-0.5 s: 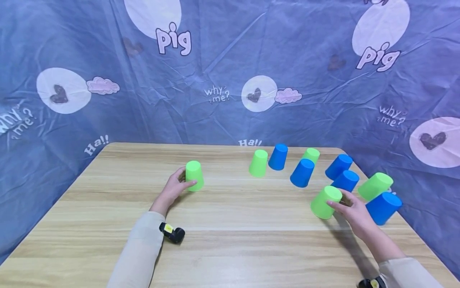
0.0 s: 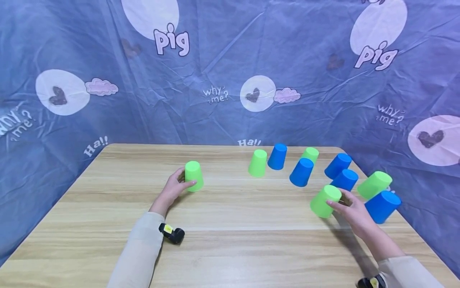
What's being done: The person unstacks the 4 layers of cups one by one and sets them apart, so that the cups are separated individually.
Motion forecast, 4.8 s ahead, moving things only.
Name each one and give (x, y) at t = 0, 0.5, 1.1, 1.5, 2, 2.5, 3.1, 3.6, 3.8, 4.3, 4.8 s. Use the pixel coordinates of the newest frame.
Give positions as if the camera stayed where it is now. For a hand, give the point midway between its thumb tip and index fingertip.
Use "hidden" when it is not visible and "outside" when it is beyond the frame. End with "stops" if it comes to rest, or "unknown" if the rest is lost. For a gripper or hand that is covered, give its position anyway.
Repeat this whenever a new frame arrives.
green plastic cup: (194, 176) (194, 176) (198, 171) (204, 169) (214, 167) (229, 170) (255, 173) (269, 178) (273, 181) (279, 188) (283, 188)
left hand: (196, 175) (196, 174) (200, 170) (206, 167) (217, 165) (233, 168) (260, 172) (275, 177) (279, 180) (286, 186) (291, 187)

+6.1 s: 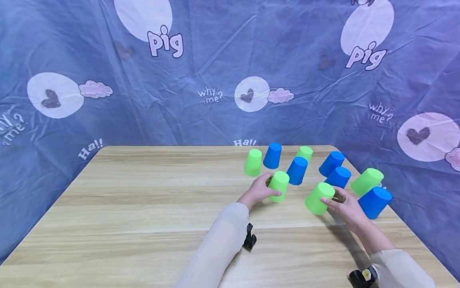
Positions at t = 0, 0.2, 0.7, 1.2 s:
left hand: (285, 185) (285, 184) (284, 181) (267, 165)
right hand: (332, 193) (332, 192) (336, 186) (338, 159)

